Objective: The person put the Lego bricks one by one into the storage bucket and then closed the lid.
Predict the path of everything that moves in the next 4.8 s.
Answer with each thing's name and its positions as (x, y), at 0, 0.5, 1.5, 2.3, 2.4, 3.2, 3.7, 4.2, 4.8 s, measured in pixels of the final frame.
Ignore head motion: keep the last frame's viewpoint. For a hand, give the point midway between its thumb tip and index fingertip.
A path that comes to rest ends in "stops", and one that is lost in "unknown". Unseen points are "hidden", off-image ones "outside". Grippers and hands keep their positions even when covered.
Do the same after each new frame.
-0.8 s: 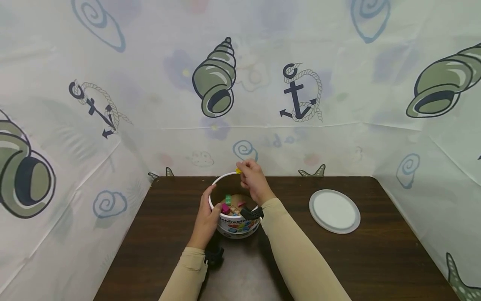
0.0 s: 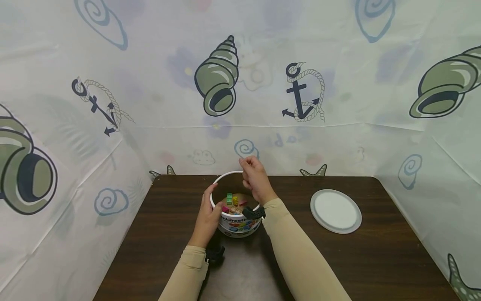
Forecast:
long beige Lego brick: (268, 214) (268, 214) (268, 214) (268, 214) (268, 214) (267, 222) (278, 215) (282, 214) (277, 175)
right hand: (235, 162) (235, 162) (280, 196) (268, 210) (266, 212) (262, 218) (271, 207) (278, 204) (274, 168)

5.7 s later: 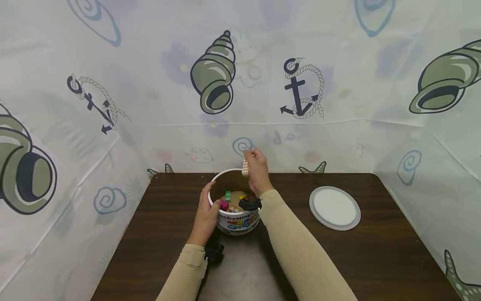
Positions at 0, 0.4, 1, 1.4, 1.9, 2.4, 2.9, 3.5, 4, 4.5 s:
long beige Lego brick: (245, 168) (241, 178) (236, 197) stops
small yellow Lego brick: (271, 200) (271, 200) (271, 200) (271, 200) (271, 200) (271, 200) (271, 200) (270, 200) (278, 192) (286, 190)
right hand: (239, 154) (239, 153) (240, 153) (260, 154) (268, 177) (272, 192) (266, 196) (264, 201) (273, 191) (280, 187)

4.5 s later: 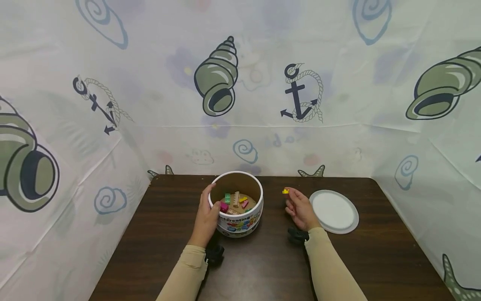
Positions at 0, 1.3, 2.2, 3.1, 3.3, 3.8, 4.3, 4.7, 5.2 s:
small yellow Lego brick: (286, 191) (249, 161) (232, 205) stops
left hand: (213, 193) (213, 191) (213, 191) (230, 223) (292, 219) (299, 207) (300, 207) (306, 213) (302, 209)
right hand: (280, 189) (244, 155) (248, 157) (346, 199) (357, 207) (352, 210) (345, 212) (343, 212) (347, 196)

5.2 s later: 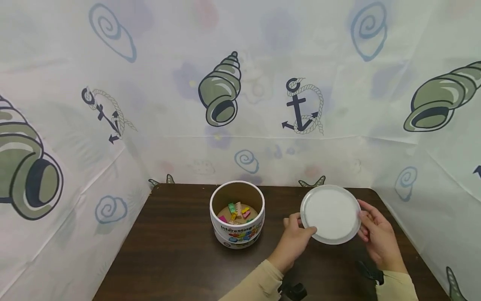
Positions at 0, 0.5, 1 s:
round white bucket lid: (331, 215) (265, 192) (241, 202)
left hand: (303, 220) (239, 187) (215, 196)
right hand: (349, 208) (282, 179) (252, 193)

